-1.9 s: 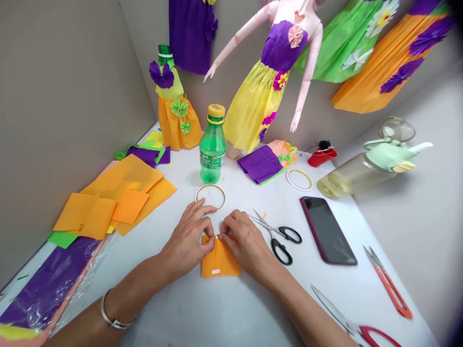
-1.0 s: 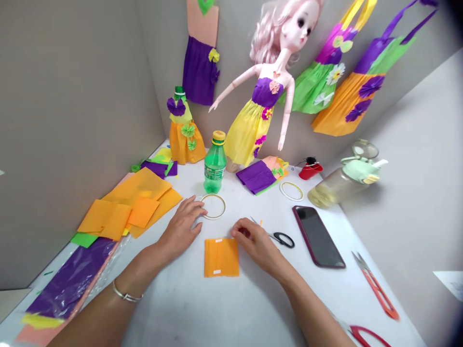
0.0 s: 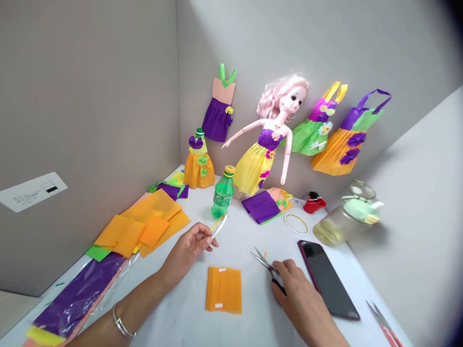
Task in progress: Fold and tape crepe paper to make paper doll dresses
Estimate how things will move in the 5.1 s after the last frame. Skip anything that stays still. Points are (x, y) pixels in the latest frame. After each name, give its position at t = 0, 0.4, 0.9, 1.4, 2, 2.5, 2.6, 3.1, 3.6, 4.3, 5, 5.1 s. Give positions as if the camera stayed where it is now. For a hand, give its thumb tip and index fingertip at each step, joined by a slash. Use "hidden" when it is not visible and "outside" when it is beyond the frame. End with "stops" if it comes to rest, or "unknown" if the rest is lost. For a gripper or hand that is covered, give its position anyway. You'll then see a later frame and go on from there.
thin white tape roll: (218, 227) (224, 241) (228, 240) (241, 266) (247, 265) (237, 253) (231, 240) (233, 241) (235, 244) (238, 256) (208, 233) (207, 235)
black-handled scissors: (272, 271) (272, 274) (268, 260) (275, 251) (269, 257) (281, 256) (280, 265) (234, 286) (233, 285) (233, 284) (269, 254) (266, 261)
left hand: (213, 236)/(210, 239) (216, 235)/(209, 244) (221, 249)/(215, 247) (231, 271)/(224, 267) (230, 271)/(225, 270) (222, 251)/(219, 254) (216, 240)/(215, 243) (215, 242)/(214, 245) (216, 246)/(213, 249) (220, 251)/(216, 255) (206, 242)/(204, 243) (200, 243)/(201, 244)
right hand: (280, 282)/(272, 272) (286, 290)/(275, 273) (262, 270)/(262, 248) (265, 256)/(266, 239) (259, 265)/(262, 244) (267, 259)/(272, 240) (267, 275)/(260, 249) (237, 298)/(220, 294) (236, 294)/(218, 291) (231, 303)/(217, 275) (266, 264)/(270, 250) (270, 268)/(269, 255)

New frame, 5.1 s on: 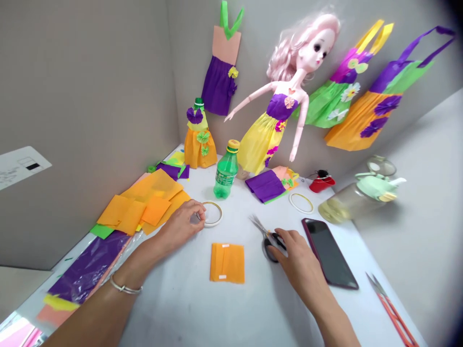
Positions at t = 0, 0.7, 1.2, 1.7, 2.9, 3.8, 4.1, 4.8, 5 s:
orange crepe paper tube with tape tabs: (227, 263) (231, 261) (225, 265) (222, 264) (227, 267) (239, 274) (241, 288) (232, 232) (236, 240)
left hand: (202, 222)/(203, 222) (220, 256)/(221, 258) (219, 254)/(219, 260) (215, 244)/(215, 246) (219, 248)/(226, 243) (235, 243)/(238, 240) (241, 255)/(240, 265) (226, 226)/(226, 229) (231, 233)/(233, 235)
right hand: (274, 244)/(273, 232) (244, 253)/(240, 258) (233, 256)/(232, 263) (235, 254)/(233, 262) (244, 251)/(240, 252) (255, 257)/(254, 260) (254, 262)/(252, 265) (250, 241)/(244, 251) (251, 242)/(248, 252)

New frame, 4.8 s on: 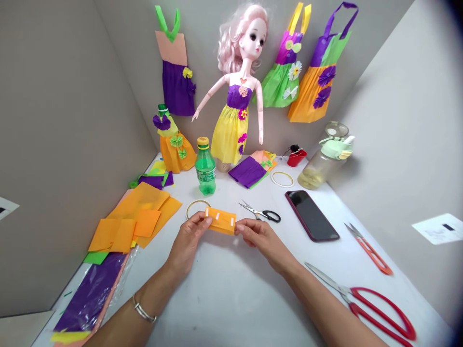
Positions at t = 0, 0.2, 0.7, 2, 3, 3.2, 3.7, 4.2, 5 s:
orange crepe paper tube with tape tabs: (221, 222) (226, 228) (224, 232) (221, 230) (200, 125) (200, 124) (202, 140) (199, 147) (201, 131)
left hand: (214, 217)/(215, 221) (219, 223)/(223, 224) (216, 220)/(220, 231) (206, 211)/(217, 225) (181, 138)/(182, 140) (187, 128)/(185, 129) (192, 144)/(189, 141) (188, 152)/(187, 149) (189, 140)/(187, 136)
right hand: (237, 225)/(235, 235) (237, 225)/(239, 235) (235, 229)/(238, 240) (234, 219)/(228, 224) (211, 109)/(209, 116) (211, 109)/(208, 115) (210, 126)/(207, 127) (207, 134)/(209, 139) (217, 111)/(215, 115)

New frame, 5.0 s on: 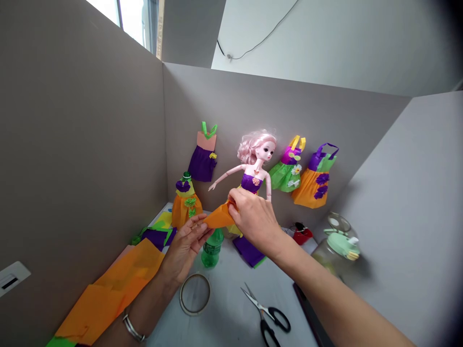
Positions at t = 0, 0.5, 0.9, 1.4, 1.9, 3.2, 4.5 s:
left hand: (207, 224)/(205, 216) (209, 219)/(206, 213) (208, 220)/(205, 215) (206, 220)/(204, 214) (206, 220)/(203, 215) (207, 227)/(203, 222) (221, 236)/(217, 222)
right hand: (235, 203)/(233, 206) (235, 210)/(230, 213) (230, 205)/(229, 209) (220, 195)/(224, 200) (222, 219)/(222, 216) (229, 223)/(222, 220) (216, 241)/(216, 231)

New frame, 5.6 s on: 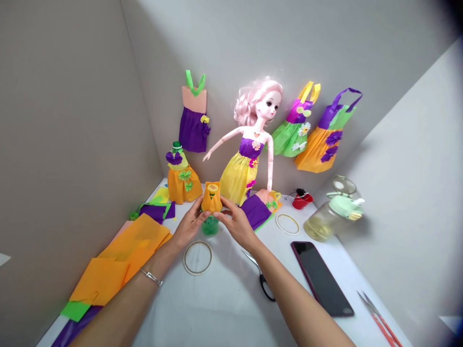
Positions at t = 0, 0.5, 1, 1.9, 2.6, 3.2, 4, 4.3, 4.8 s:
left hand: (211, 209)/(209, 193) (209, 210)/(207, 194) (213, 207)/(210, 193) (210, 213)/(209, 195) (201, 206)/(200, 194) (188, 195)/(207, 186) (198, 225)/(198, 224) (193, 192)/(207, 185) (200, 188)/(204, 191)
right hand: (214, 212)/(214, 196) (216, 213)/(215, 197) (216, 207)/(213, 196) (213, 211)/(211, 200) (226, 201)/(226, 189) (227, 191)/(221, 188) (255, 281)/(257, 308) (234, 197)/(227, 194) (226, 192)/(224, 194)

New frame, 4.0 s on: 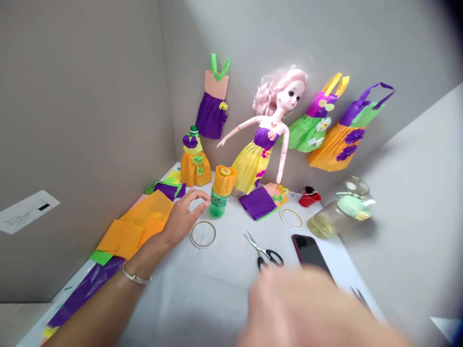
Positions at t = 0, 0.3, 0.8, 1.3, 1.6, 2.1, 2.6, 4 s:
orange crepe paper tube with tape tabs: (224, 180) (224, 180) (224, 180) (231, 163) (235, 187) (229, 234) (218, 281) (221, 277)
left hand: (208, 201)/(208, 201) (207, 171)/(220, 166) (213, 169)/(216, 172) (218, 151)/(219, 150) (227, 177)/(221, 176) (218, 221)/(219, 226) (215, 266)/(224, 248) (204, 264)/(220, 271)
right hand: (261, 236)/(257, 263) (244, 179)/(239, 176) (237, 176)/(235, 178) (248, 154)/(247, 158) (251, 175)/(255, 182) (244, 231)/(246, 237) (231, 269)/(230, 260) (236, 268)/(229, 254)

